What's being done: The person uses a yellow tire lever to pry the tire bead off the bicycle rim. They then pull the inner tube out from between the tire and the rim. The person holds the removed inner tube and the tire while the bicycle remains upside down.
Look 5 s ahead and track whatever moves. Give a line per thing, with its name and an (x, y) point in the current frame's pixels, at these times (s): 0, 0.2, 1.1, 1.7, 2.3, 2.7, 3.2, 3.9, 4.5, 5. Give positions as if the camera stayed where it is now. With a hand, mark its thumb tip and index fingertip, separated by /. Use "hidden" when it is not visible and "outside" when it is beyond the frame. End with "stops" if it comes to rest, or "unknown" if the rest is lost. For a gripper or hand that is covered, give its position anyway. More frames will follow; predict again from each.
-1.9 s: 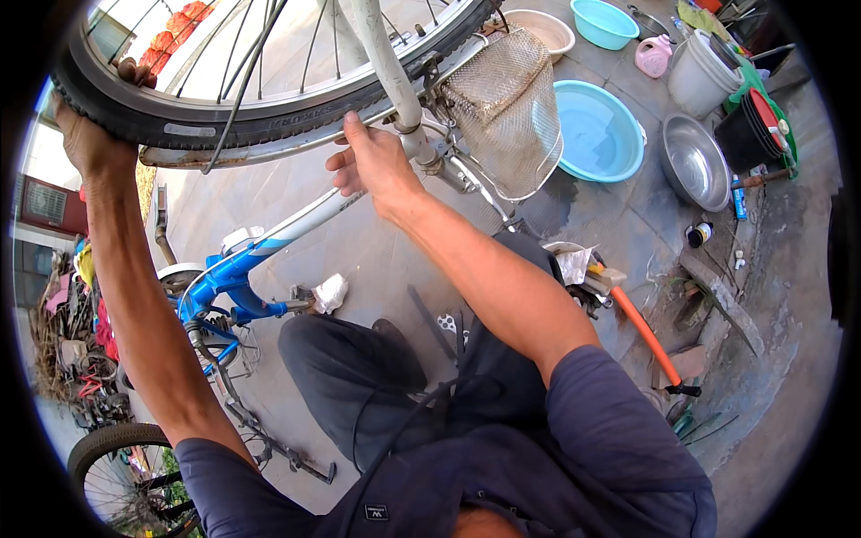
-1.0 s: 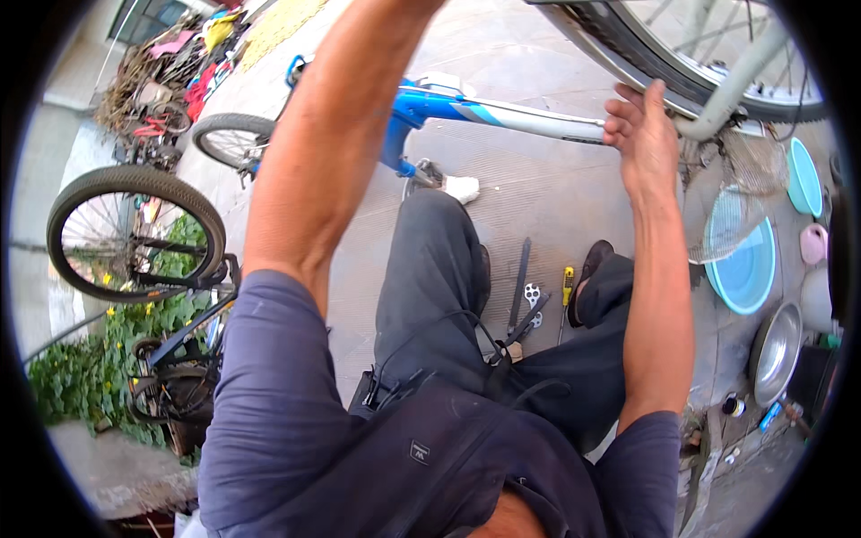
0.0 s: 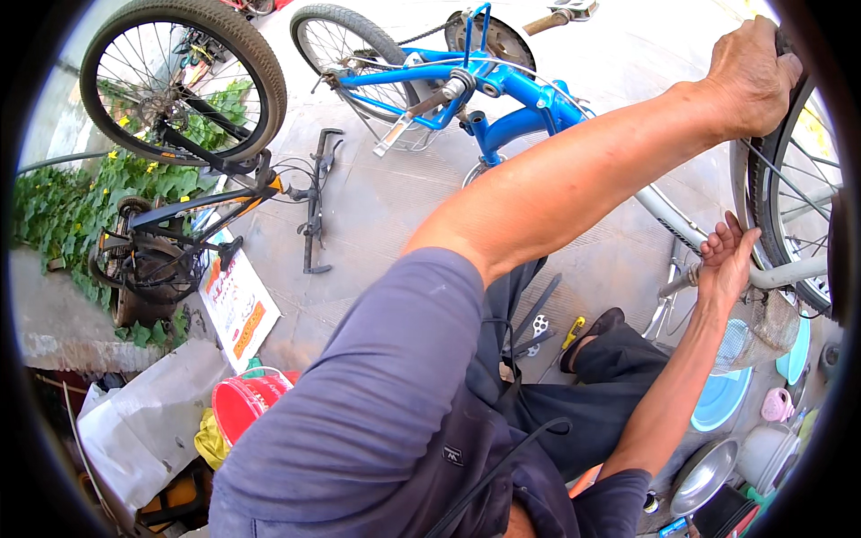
right hand: (755, 228)/(727, 212) (756, 228)/(728, 211) (753, 226)/(726, 209) (759, 239)/(731, 222) (749, 225)/(716, 215) (742, 229)/(713, 223) (691, 394)/(683, 387) (592, 375)/(583, 376) (523, 388)/(520, 394) (515, 426)/(517, 430)

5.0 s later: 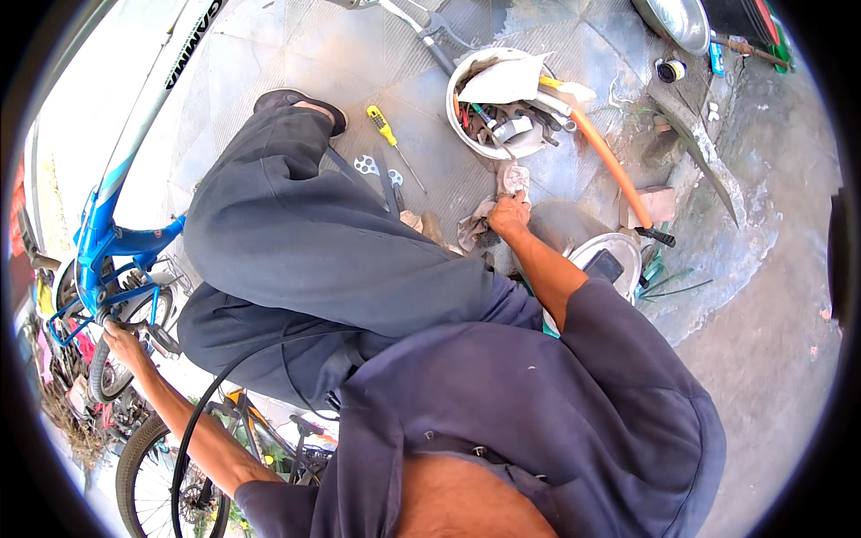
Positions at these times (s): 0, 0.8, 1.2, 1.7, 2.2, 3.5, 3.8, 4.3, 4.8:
dirty crumpled cloth rag: (513, 182) (435, 173) (229, 136) (141, 300) (119, 252) (281, 4) (276, 13) outside outside
left hand: (105, 320)/(110, 323) (117, 318)/(111, 325) (136, 329)/(129, 296) (141, 330)/(133, 305) (152, 249)/(150, 228) (284, 1)/(277, 5) (282, 11)/(265, 11) outside/(281, 1) outside
right hand: (496, 208)/(503, 204) (450, 184)/(446, 174) (221, 167)/(208, 134) (147, 334)/(127, 304) (132, 271)/(136, 253) (116, 246)/(112, 238) (115, 225)/(113, 220) (115, 218)/(119, 212) (118, 202)/(123, 198)

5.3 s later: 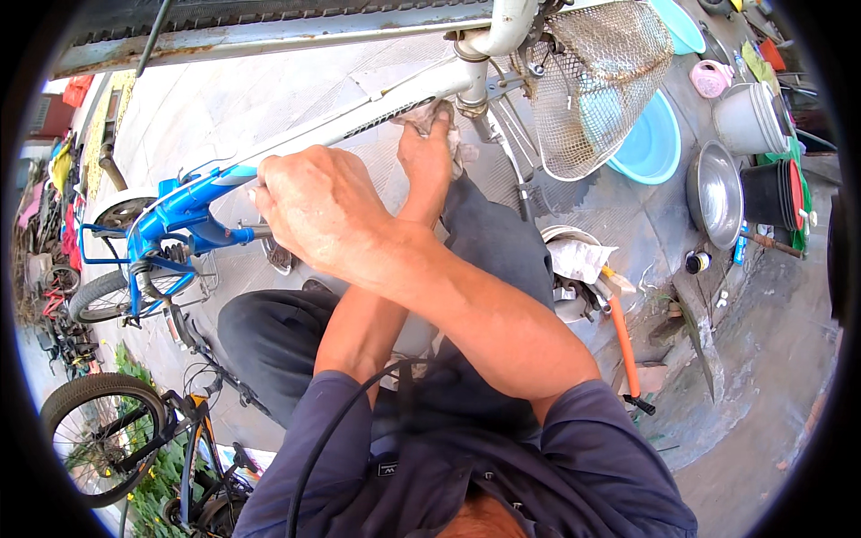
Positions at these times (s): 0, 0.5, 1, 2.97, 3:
dirty crumpled cloth rag: (436, 121) (454, 62) (438, 54) (291, 109) (276, 123)
left hand: (455, 117)/(434, 109) (448, 96)/(428, 72) (445, 62)/(429, 54) (330, 152)/(317, 144) (310, 158)/(295, 147)
right hand: (264, 200)/(283, 204) (265, 194)/(280, 194) (249, 184)/(251, 167) (268, 145)/(275, 149) (269, 142)/(276, 146)

